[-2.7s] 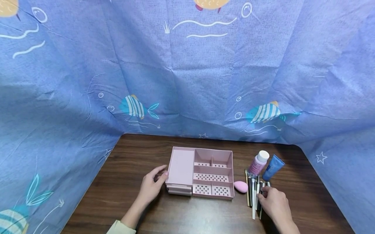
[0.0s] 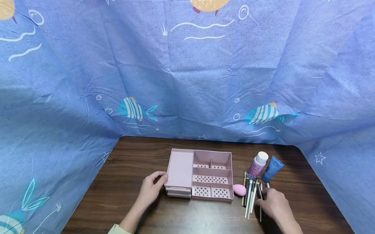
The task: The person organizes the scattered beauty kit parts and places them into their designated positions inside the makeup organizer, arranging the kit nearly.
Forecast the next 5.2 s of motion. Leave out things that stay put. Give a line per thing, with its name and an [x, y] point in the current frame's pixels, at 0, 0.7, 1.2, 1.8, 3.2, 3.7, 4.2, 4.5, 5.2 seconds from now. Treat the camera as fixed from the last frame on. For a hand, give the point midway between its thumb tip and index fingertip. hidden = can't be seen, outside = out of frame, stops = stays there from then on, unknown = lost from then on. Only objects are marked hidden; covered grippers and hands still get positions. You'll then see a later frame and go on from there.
black makeup brush: [260, 193] [260, 191] [257, 183] [246, 173] [215, 167] [202, 165] [193, 165] [190, 166] [190, 168]
right hand: [260, 201] [262, 194] [258, 187] [248, 178] [215, 167] [202, 165] [193, 165] [190, 165] [189, 167]

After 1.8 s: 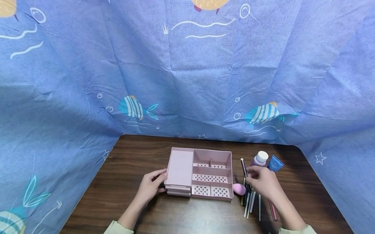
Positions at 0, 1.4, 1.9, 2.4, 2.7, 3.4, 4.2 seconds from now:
black makeup brush: [246, 173] [215, 166] [202, 164] [193, 164] [190, 165] [190, 166] [191, 169]
right hand: [248, 177] [215, 166] [202, 164] [193, 163] [190, 164] [189, 165] [191, 168]

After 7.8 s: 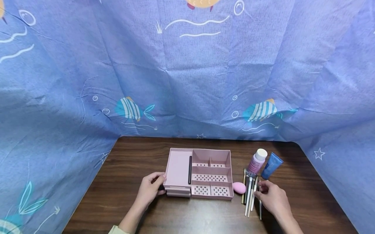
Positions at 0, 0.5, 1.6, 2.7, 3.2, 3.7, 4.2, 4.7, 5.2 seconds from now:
pale green makeup brush: [260, 200] [259, 200] [260, 199] [257, 189] [247, 182] [236, 176] [224, 171] [212, 167] [201, 165]
right hand: [258, 191] [259, 193] [261, 192] [256, 182] [248, 176] [237, 169] [224, 164] [212, 162] [200, 160]

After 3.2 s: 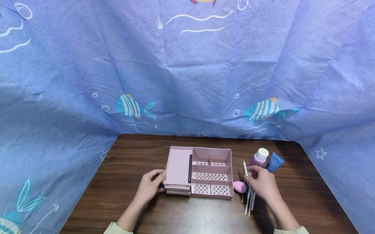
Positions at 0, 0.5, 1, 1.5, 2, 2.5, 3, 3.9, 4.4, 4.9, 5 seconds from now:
pale green makeup brush: [248, 182] [236, 176] [224, 171] [212, 166] [201, 164] [192, 161] [188, 163] [188, 166] stops
right hand: [249, 175] [238, 169] [225, 164] [213, 161] [201, 159] [191, 157] [187, 160] [187, 163] stops

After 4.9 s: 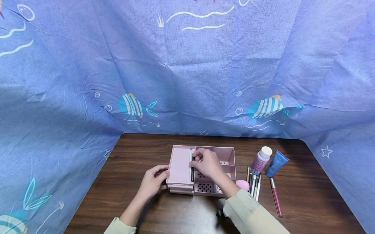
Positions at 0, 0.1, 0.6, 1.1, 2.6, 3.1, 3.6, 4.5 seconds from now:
right hand: [191, 162] [192, 162] [204, 163] [217, 167] [242, 174] [250, 177] [255, 184] [261, 188]

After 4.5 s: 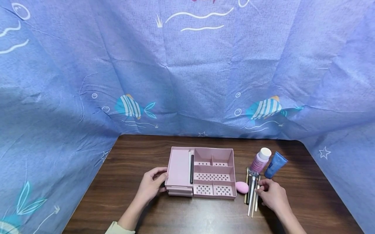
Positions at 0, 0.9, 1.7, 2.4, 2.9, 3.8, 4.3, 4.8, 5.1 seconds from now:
slim white makeup brush: [257, 194] [259, 193] [259, 195] [250, 186] [239, 178] [215, 166] [200, 158] [190, 159] [188, 160]
right hand: [260, 189] [262, 188] [262, 189] [253, 181] [242, 174] [217, 162] [200, 154] [191, 156] [187, 158]

